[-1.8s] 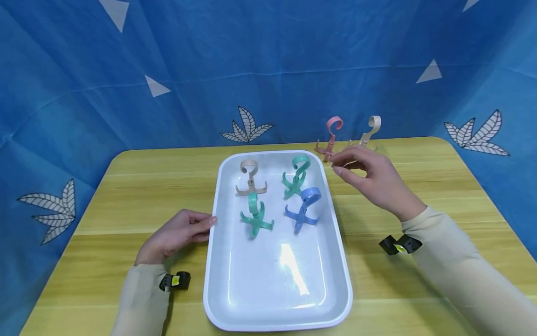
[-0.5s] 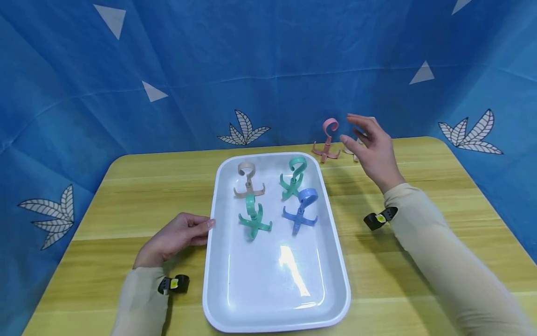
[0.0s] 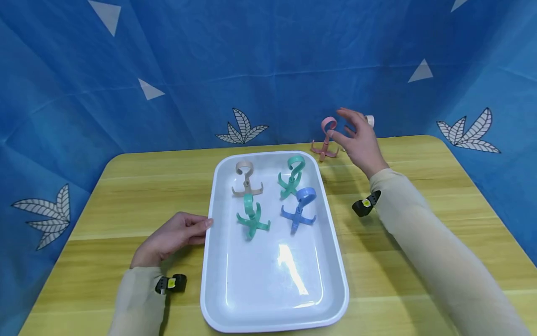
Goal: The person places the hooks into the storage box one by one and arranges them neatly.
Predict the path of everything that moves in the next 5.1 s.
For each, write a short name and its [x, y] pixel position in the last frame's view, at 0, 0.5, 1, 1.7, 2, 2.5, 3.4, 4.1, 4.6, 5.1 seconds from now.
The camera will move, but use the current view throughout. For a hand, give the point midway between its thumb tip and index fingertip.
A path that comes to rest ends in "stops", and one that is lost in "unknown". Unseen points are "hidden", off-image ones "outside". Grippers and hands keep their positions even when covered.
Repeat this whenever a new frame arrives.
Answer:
pink plastic hook: [326, 143] [326, 142] [326, 143] [326, 148] [329, 148] [334, 146] [360, 156] [378, 169] [380, 173] [370, 188]
right hand: [334, 120] [329, 118] [327, 122] [333, 123] [334, 123] [342, 119] [366, 127] [388, 138] [392, 142] [383, 156]

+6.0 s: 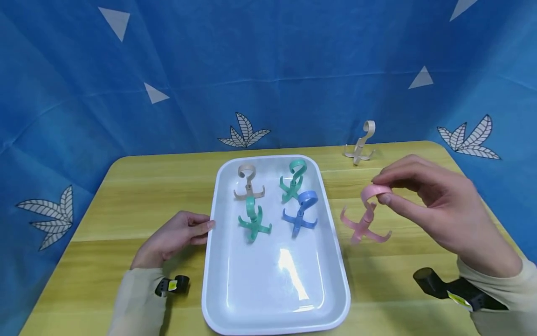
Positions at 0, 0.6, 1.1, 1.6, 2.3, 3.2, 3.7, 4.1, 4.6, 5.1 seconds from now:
pink plastic hook: [368, 217] [330, 233] [289, 245] [269, 248] [257, 260] [258, 265] stops
right hand: [379, 191] [333, 210] [283, 230] [260, 236] [250, 248] [252, 253] [258, 249] [290, 206] [343, 157] [362, 140]

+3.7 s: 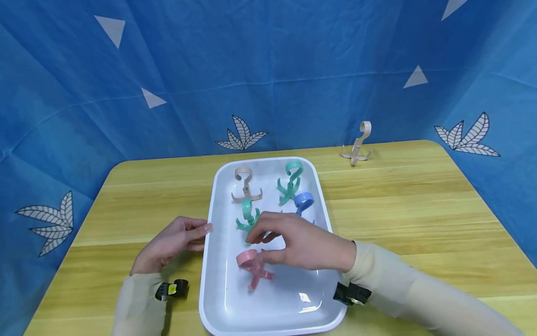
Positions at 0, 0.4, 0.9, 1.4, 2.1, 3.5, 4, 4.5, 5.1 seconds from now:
cream plastic hook: [359, 143] [359, 143] [359, 143] [359, 143] [357, 143] [358, 144] [367, 148] [366, 154] [366, 158]
right hand: [254, 251] [284, 207] [337, 158] [357, 141] [370, 124] [369, 124] [377, 126] [375, 130] [373, 134]

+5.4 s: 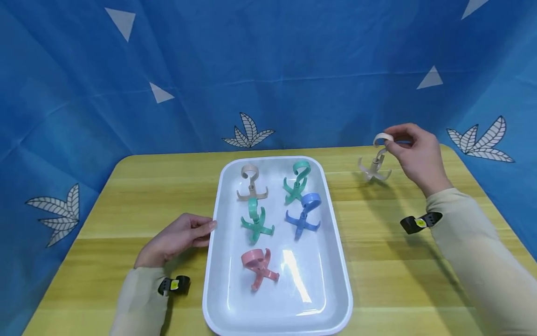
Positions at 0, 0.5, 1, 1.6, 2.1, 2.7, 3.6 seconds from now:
cream plastic hook: [378, 160] [381, 162] [384, 178] [383, 182] [377, 205] [367, 222] [322, 259]
right hand: [384, 135] [388, 138] [391, 151] [392, 158] [391, 180] [380, 203] [329, 247]

